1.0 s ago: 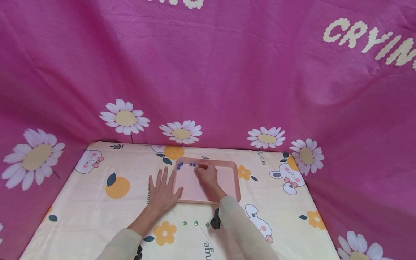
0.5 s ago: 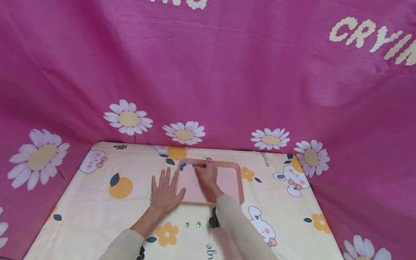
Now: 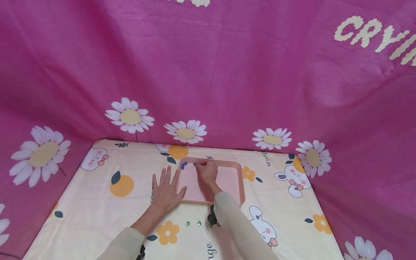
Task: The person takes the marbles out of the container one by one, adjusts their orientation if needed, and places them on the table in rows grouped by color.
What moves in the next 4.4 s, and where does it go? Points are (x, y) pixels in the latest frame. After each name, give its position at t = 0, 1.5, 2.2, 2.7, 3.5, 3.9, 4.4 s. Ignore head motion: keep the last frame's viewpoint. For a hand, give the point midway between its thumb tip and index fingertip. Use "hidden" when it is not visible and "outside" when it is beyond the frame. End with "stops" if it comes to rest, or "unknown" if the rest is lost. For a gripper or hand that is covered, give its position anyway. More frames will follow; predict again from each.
blue glass marble: (198, 164) (215, 188) (196, 226) (188, 234) (186, 238) stops
right hand: (201, 163) (217, 185) (199, 224) (192, 233) stops

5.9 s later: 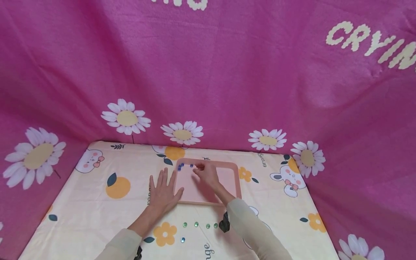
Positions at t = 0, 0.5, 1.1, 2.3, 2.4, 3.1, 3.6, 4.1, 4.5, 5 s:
blue glass marble: (191, 165) (191, 165) (191, 165) (191, 162) (192, 163) (196, 181) (197, 202) (193, 220) (192, 231) (192, 236)
right hand: (198, 166) (197, 165) (195, 164) (195, 160) (195, 160) (199, 179) (199, 200) (196, 218) (195, 228) (195, 233)

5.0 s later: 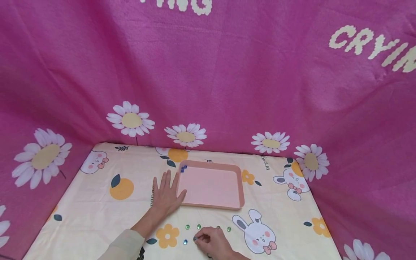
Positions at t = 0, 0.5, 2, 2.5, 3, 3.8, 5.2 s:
right hand: (197, 235) (198, 236) (196, 235) (199, 201) (198, 175) (194, 166) (191, 164)

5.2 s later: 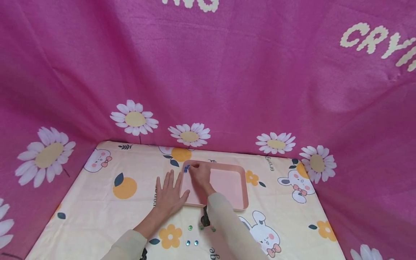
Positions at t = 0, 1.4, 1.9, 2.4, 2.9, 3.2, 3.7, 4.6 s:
blue glass marble: (188, 166) (190, 167) (193, 167) (201, 180) (205, 209) (205, 223) (204, 238) (204, 239)
right hand: (194, 164) (195, 165) (197, 164) (204, 177) (207, 205) (207, 219) (206, 234) (207, 236)

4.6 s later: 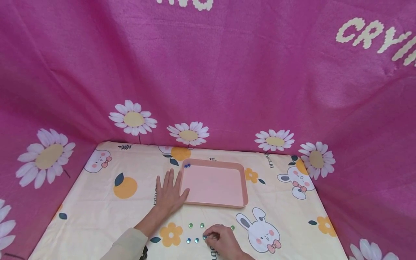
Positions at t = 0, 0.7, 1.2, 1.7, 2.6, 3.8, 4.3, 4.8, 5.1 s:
right hand: (207, 234) (206, 234) (209, 224) (205, 191) (198, 165) (193, 162) stops

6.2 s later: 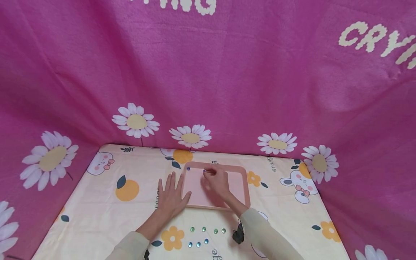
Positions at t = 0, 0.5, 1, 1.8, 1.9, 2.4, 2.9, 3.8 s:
blue glass marble: (205, 170) (210, 186) (215, 211) (215, 239) (215, 240) stops
right hand: (207, 169) (212, 184) (217, 209) (218, 237) (219, 237) (219, 239) stops

